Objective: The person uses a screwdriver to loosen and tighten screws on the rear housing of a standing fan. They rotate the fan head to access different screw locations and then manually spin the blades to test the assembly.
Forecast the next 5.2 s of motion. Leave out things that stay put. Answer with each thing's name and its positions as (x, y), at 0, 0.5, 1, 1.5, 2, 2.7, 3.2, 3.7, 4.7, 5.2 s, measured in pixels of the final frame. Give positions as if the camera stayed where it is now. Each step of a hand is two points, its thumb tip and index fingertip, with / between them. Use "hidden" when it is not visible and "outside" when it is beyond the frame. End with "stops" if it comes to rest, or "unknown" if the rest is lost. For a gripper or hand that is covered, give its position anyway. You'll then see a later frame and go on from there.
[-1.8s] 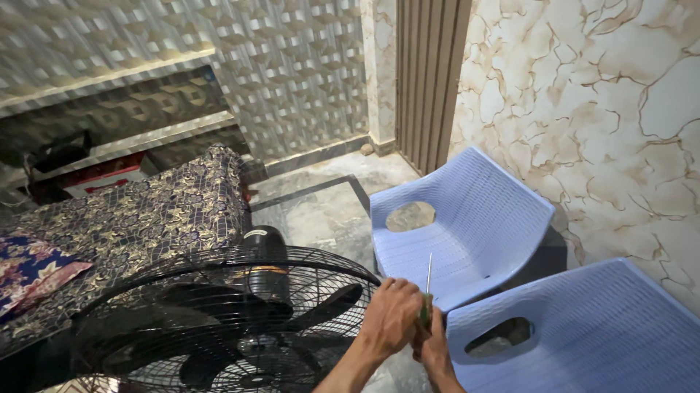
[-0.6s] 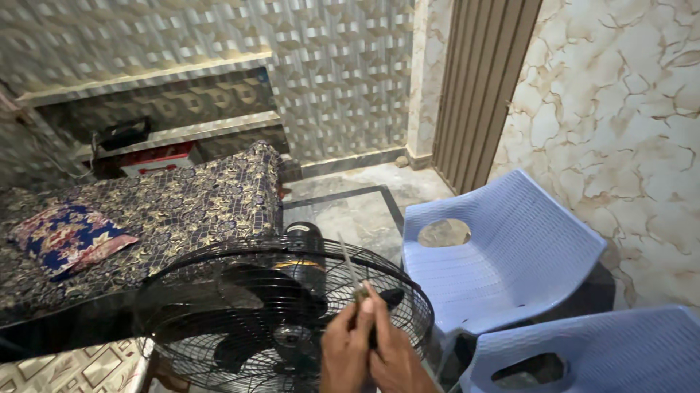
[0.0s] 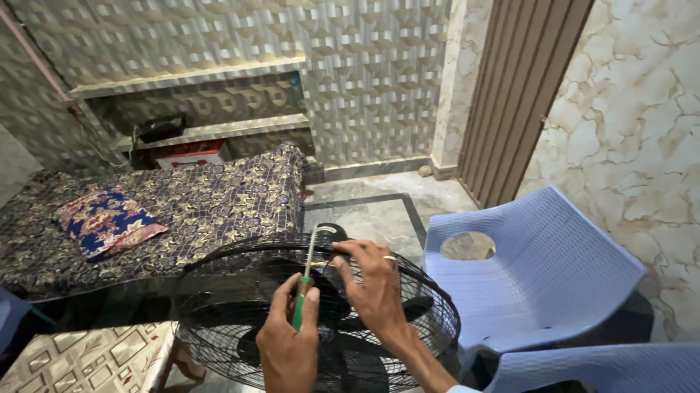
green-handled screwdriver: (305, 277) (307, 267) (316, 269) (311, 265) (314, 268) (323, 273) (308, 273) (298, 296) (313, 297) (325, 300)
left hand: (314, 286)/(296, 272) (310, 288)/(294, 269) (317, 289)/(304, 267) (314, 286)/(300, 265) (316, 286)/(303, 265) (324, 293)/(314, 273) (310, 292)/(296, 274) (293, 317)/(288, 311) (318, 310)/(309, 293) (333, 316)/(321, 300)

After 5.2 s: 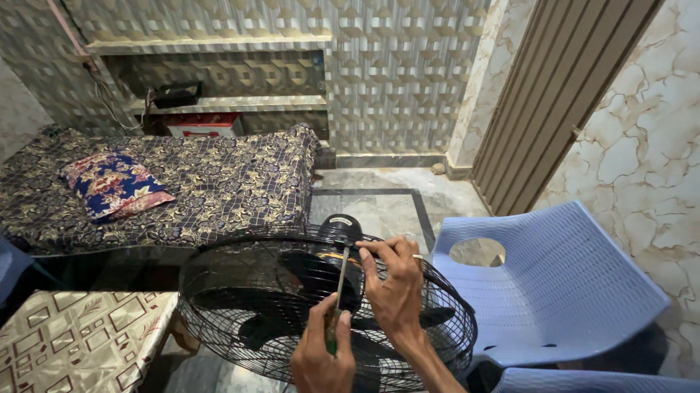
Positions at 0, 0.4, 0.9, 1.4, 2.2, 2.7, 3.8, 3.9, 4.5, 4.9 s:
green-handled screwdriver: (338, 297) (339, 298) (337, 252) (332, 286) (338, 294) (339, 293) (334, 288) (333, 287) (317, 299) (316, 302)
left hand: (346, 315)/(334, 297) (346, 316)/(336, 296) (332, 251)/(324, 254) (334, 301)/(329, 282) (341, 310)/(335, 293) (342, 310)/(336, 295) (339, 297)/(329, 277) (338, 299)/(328, 275) (320, 310)/(313, 302) (319, 310)/(312, 301)
right hand: (363, 252)/(362, 243) (363, 254)/(363, 245) (363, 252)/(361, 243) (363, 251)/(361, 242) (361, 252)/(360, 244) (360, 251)/(360, 244) (362, 248)/(362, 241) (361, 248)/(362, 242) (365, 181)/(371, 200) (339, 154)/(349, 194)

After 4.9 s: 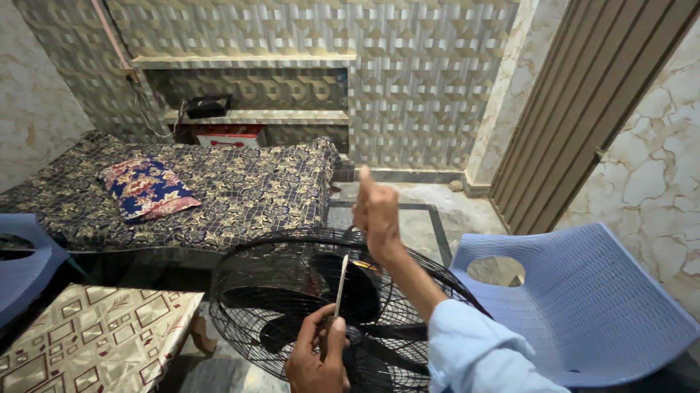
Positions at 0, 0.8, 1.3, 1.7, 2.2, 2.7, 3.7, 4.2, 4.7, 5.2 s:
green-handled screwdriver: (337, 309) (340, 304) (340, 301) (350, 296) (348, 213) (366, 214) (332, 230) (381, 285) (372, 293) (373, 287)
black standing fan with wire cage: (353, 309) (353, 309) (353, 309) (354, 301) (360, 302) (360, 300) (356, 300) (341, 296) (334, 301) (350, 303)
left hand: (340, 317)/(333, 308) (345, 312)/(337, 297) (345, 316)/(338, 304) (363, 321)/(336, 287) (362, 226)/(356, 213) (372, 222)/(370, 216) (349, 240)/(345, 237) (384, 304)/(384, 296) (374, 310)/(375, 309) (375, 302)/(374, 300)
right hand: (366, 168)/(374, 206) (380, 237)/(385, 235) (371, 247)/(372, 245) (395, 257)/(398, 248) (395, 258)/(397, 253) (391, 257)/(396, 252) (397, 259)/(400, 253) (402, 260)/(402, 253) stops

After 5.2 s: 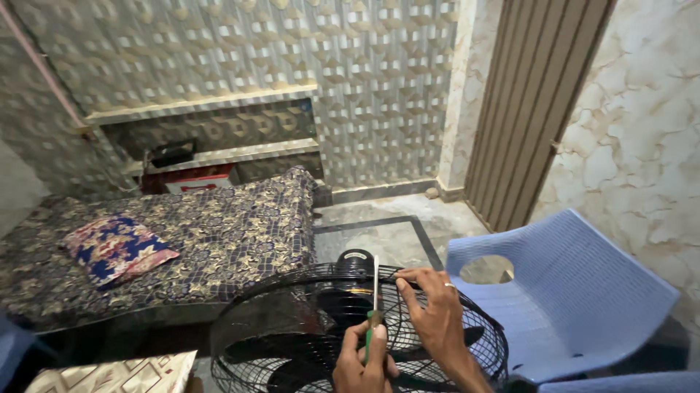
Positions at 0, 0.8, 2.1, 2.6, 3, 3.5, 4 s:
green-handled screwdriver: (375, 311) (427, 306) (431, 282) (433, 284) (440, 287) (379, 287) (318, 237)
left hand: (380, 326)/(377, 324) (415, 346)/(407, 327) (390, 279)/(374, 272) (387, 279)/(376, 274) (384, 283)/(372, 263) (384, 304)/(379, 283) (326, 252)/(315, 265)
right hand: (400, 282)/(402, 276) (422, 285)/(401, 292) (404, 284)/(408, 274) (406, 285)/(410, 274) (413, 281)/(416, 275) (416, 261)/(399, 254) (393, 281)/(391, 268)

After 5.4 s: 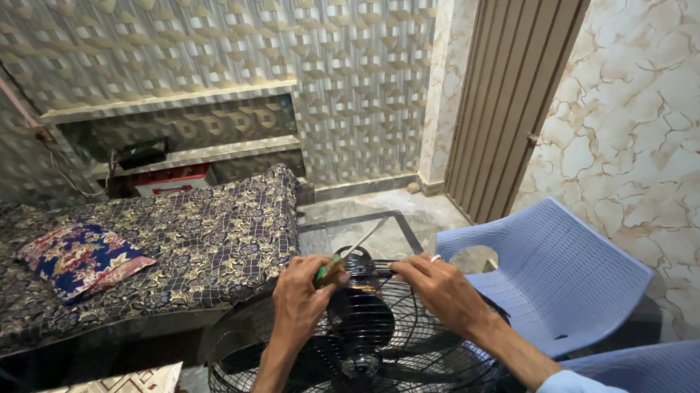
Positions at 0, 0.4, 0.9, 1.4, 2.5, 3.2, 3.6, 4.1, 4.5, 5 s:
right hand: (405, 279)/(394, 264) (418, 278)/(400, 264) (416, 284)/(400, 266) (415, 277)/(401, 264) (401, 280)/(409, 270) (404, 280)/(407, 268) (404, 283)/(401, 268) (398, 278)/(401, 269) (407, 260)/(404, 254) (389, 219)/(383, 223)

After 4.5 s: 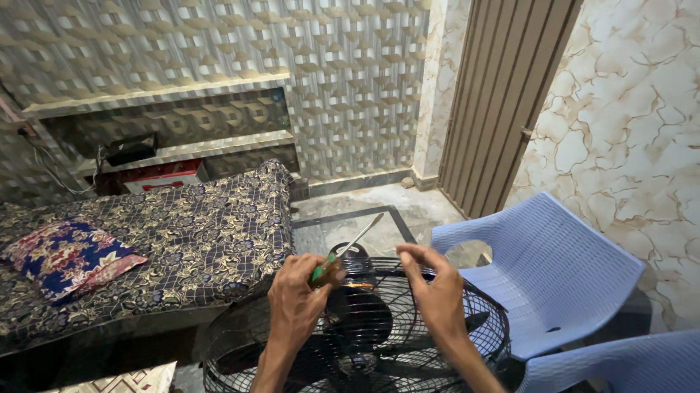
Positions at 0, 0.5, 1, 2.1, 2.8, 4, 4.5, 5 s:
green-handled screwdriver: (340, 253) (344, 252) (322, 255) (318, 244) stops
left hand: (338, 277)/(329, 269) (338, 278)/(330, 268) (337, 262)/(326, 256) (322, 256)/(307, 247) stops
right hand: (404, 256)/(400, 250) (385, 215)/(380, 218) (413, 255)/(409, 247) (398, 274)/(398, 264) (405, 276)/(400, 263) (405, 272)/(400, 260) (400, 279)/(396, 260) (410, 281)/(413, 267)

